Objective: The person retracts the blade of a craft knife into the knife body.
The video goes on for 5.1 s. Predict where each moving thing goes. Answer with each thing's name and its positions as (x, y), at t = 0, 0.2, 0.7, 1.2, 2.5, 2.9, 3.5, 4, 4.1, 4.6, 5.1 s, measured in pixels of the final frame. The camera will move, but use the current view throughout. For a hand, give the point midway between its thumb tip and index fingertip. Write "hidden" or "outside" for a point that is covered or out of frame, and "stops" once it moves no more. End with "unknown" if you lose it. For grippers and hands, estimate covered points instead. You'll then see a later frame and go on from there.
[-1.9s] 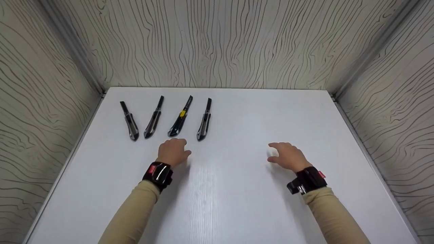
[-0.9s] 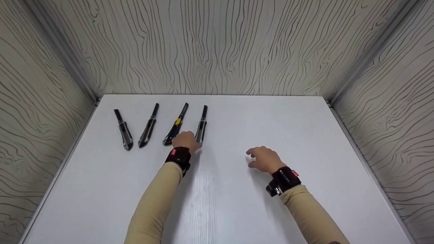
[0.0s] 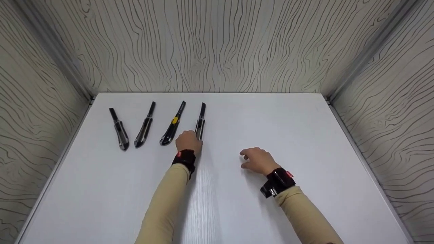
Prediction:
silver and black craft knife: (201, 125) (201, 126) (210, 126) (221, 135) (233, 148) (233, 150) (232, 154) stops
left hand: (203, 148) (203, 148) (210, 149) (219, 159) (234, 173) (232, 172) (236, 179) stops
right hand: (246, 166) (247, 167) (245, 167) (241, 154) (240, 150) (240, 151) (238, 152) (233, 151) stops

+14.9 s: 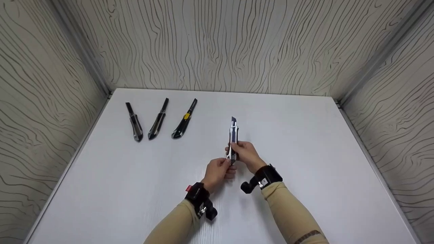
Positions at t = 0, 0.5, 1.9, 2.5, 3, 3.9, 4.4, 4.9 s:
silver and black craft knife: (233, 142) (232, 143) (230, 143) (230, 143) (230, 143) (239, 143) (252, 142) (264, 141)
left hand: (237, 167) (237, 168) (235, 169) (235, 169) (236, 168) (243, 170) (255, 169) (265, 169)
right hand: (235, 150) (234, 152) (233, 154) (232, 155) (233, 155) (241, 155) (254, 154) (265, 154)

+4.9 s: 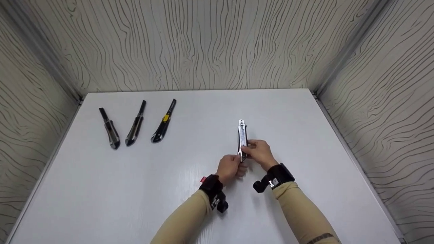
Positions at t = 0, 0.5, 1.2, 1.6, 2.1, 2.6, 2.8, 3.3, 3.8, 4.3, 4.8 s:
silver and black craft knife: (243, 140) (246, 140) (260, 138) (267, 135) (270, 137) stops
left hand: (248, 165) (248, 168) (233, 166) (228, 166) (227, 165) (226, 167) (226, 166) (221, 164) (198, 156) (173, 152) (158, 150)
right hand: (248, 151) (253, 150) (268, 146) (275, 144) (279, 144) (282, 145) (283, 145) (287, 142) (264, 144) (232, 150) (216, 155)

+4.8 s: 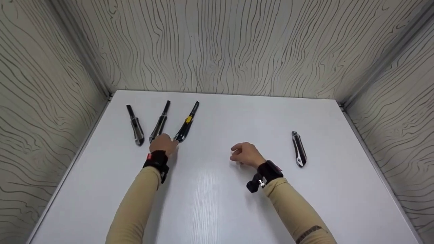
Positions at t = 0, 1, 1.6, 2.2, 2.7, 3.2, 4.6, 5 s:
black craft knife with yellow slider: (186, 124) (187, 123) (188, 123) (189, 121) (194, 123) (217, 137) (242, 147) (243, 150)
left hand: (180, 150) (185, 147) (186, 145) (189, 143) (195, 147) (216, 160) (239, 168) (239, 174)
right hand: (236, 160) (234, 161) (235, 162) (236, 162) (238, 162) (240, 157) (245, 152) (245, 154)

